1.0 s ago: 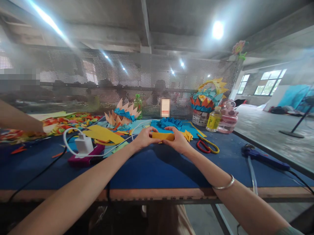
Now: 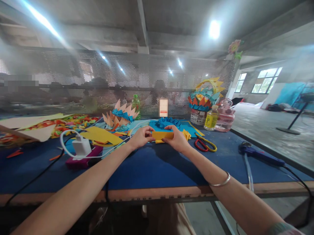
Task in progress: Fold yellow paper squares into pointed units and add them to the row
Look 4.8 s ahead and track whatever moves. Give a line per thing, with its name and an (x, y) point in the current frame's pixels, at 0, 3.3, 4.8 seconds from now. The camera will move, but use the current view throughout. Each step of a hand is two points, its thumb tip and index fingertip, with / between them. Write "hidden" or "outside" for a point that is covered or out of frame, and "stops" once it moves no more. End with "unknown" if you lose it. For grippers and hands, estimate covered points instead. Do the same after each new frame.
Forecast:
right hand: (173, 133)/(175, 128) (174, 130)/(176, 125) (169, 138)/(170, 134)

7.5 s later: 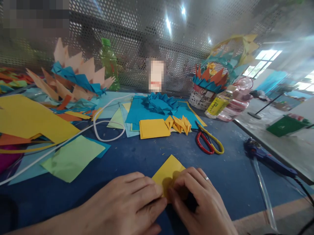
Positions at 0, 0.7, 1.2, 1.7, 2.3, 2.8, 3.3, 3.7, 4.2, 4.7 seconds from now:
left hand: (178, 222)/(183, 208) (176, 226)/(179, 206) (175, 221)/(177, 206) (173, 220)/(176, 210) (175, 221)/(179, 208) (176, 217)/(175, 209) (172, 213)/(176, 209) (148, 179)/(175, 177) (151, 181)/(179, 184) (162, 179)/(180, 188)
right hand: (188, 188)/(189, 196) (190, 192)/(185, 178) (195, 197)/(185, 178) (197, 203)/(185, 179) (200, 206)/(186, 178) (187, 193)/(186, 173) (198, 192)/(185, 174) (198, 196)/(177, 195) (199, 203)/(176, 203) (198, 202)/(177, 202)

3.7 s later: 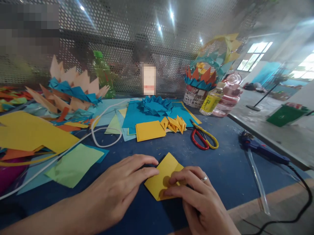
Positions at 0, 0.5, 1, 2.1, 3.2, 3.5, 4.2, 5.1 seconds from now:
left hand: (146, 180)/(171, 175) (149, 182)/(175, 181) (159, 178)/(176, 185) (169, 187)/(166, 193) (161, 182)/(160, 179) (153, 173)/(155, 168) (171, 228)/(172, 203) (171, 228)/(168, 214)
right hand: (195, 191)/(174, 192) (194, 197)/(172, 198) (194, 196)/(173, 198) (188, 205)/(178, 212) (178, 206)/(176, 215) (178, 205)/(175, 214) (180, 207)/(182, 220) (184, 209)/(178, 220)

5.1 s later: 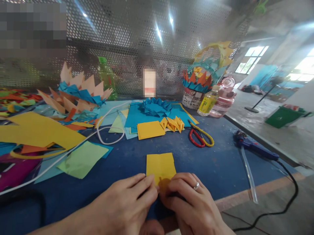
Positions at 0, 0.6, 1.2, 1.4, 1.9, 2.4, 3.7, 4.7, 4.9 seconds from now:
yellow paper square: (161, 170) (158, 170) (158, 165) (160, 170) (159, 176) (162, 179) (165, 176) (162, 177) (162, 177)
left hand: (171, 211)/(167, 202) (174, 226)/(179, 193) outside/(182, 205) (170, 207)/(172, 194) (170, 213)/(168, 198) (168, 187)/(167, 196) (168, 180)/(168, 190) (158, 179)/(169, 172) (157, 178)/(168, 172)
right hand: (182, 196)/(176, 206) (196, 191)/(178, 196) (190, 160)/(183, 164) (184, 178)/(177, 182) (171, 198)/(168, 199) (197, 204)/(176, 203) (188, 196)/(173, 194) (181, 194)/(173, 200) (181, 194)/(174, 200)

